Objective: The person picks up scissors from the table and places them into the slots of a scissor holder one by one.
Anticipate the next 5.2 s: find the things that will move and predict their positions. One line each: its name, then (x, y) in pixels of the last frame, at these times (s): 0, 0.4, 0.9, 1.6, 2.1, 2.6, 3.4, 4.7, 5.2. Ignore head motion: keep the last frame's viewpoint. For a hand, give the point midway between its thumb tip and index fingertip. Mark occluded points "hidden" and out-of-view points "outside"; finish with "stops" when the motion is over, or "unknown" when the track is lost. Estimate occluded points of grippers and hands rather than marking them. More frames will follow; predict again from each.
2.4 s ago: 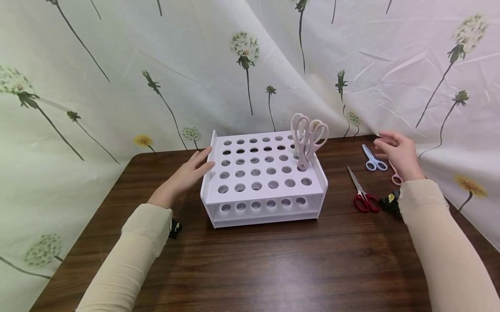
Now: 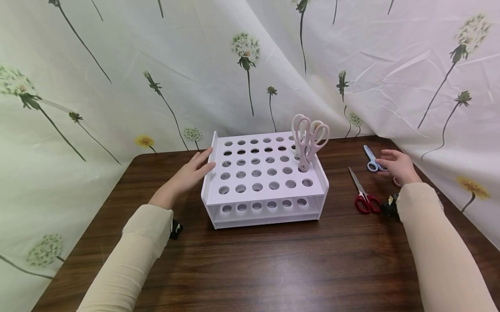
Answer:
right hand: (368, 155) (367, 162) (368, 164) (371, 167) (372, 167) (372, 167) (370, 169) (371, 169) (379, 162)

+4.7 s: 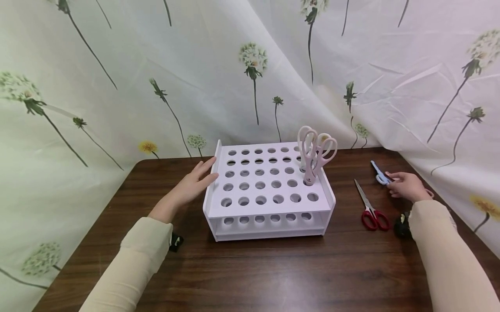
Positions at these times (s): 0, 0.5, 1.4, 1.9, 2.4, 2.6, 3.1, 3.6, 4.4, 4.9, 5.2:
light blue scissors: (380, 175) (389, 168) (393, 137) (384, 129) (378, 123) (376, 121) (366, 121) (354, 131) (338, 154) (330, 165) (326, 170)
right hand: (378, 182) (387, 174) (386, 141) (382, 133) (381, 128) (381, 126) (377, 124) (367, 128) (355, 136) (341, 144) (335, 149)

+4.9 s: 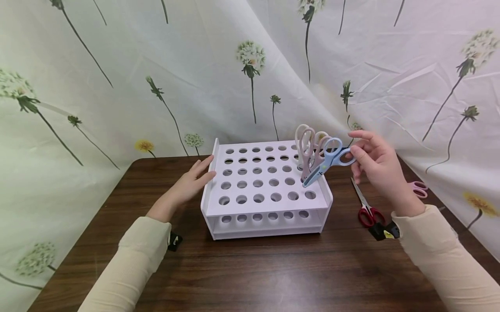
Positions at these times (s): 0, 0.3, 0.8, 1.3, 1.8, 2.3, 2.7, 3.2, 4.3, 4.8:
light blue scissors: (327, 163) (323, 168) (322, 174) (316, 180) (313, 185) (312, 190) stops
right hand: (339, 143) (333, 147) (327, 151) (315, 160) (309, 166) (306, 174) (313, 170) (326, 166) (355, 172) (357, 180)

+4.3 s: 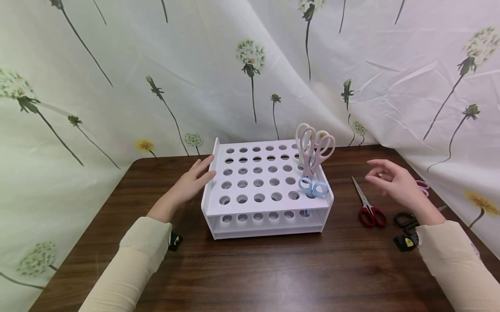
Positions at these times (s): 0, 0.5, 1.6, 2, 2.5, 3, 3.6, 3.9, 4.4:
red-handled scissors: (366, 206) (366, 206) (366, 206) (367, 206) (368, 207) (368, 205) (376, 172) (379, 157) (359, 150)
right hand: (356, 171) (358, 179) (353, 197) (354, 202) (355, 205) (355, 204) (361, 172) (364, 160) (350, 153)

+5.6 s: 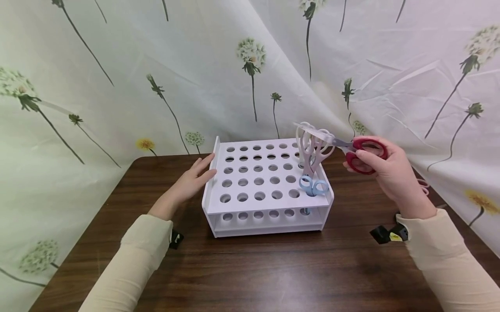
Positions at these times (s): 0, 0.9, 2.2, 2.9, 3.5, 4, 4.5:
red-handled scissors: (346, 146) (333, 150) (322, 163) (315, 170) (302, 187) stops
right hand: (345, 147) (338, 145) (323, 153) (316, 161) (312, 165) (312, 167) (319, 164)

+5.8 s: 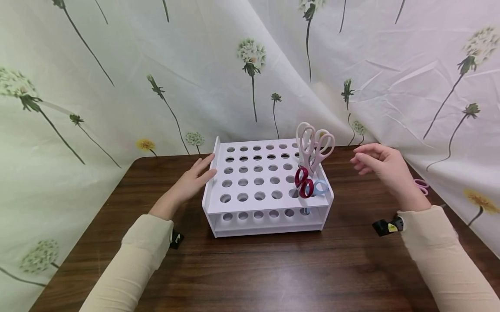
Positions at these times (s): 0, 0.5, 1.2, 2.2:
right hand: (344, 155) (359, 153) (379, 155) (397, 169)

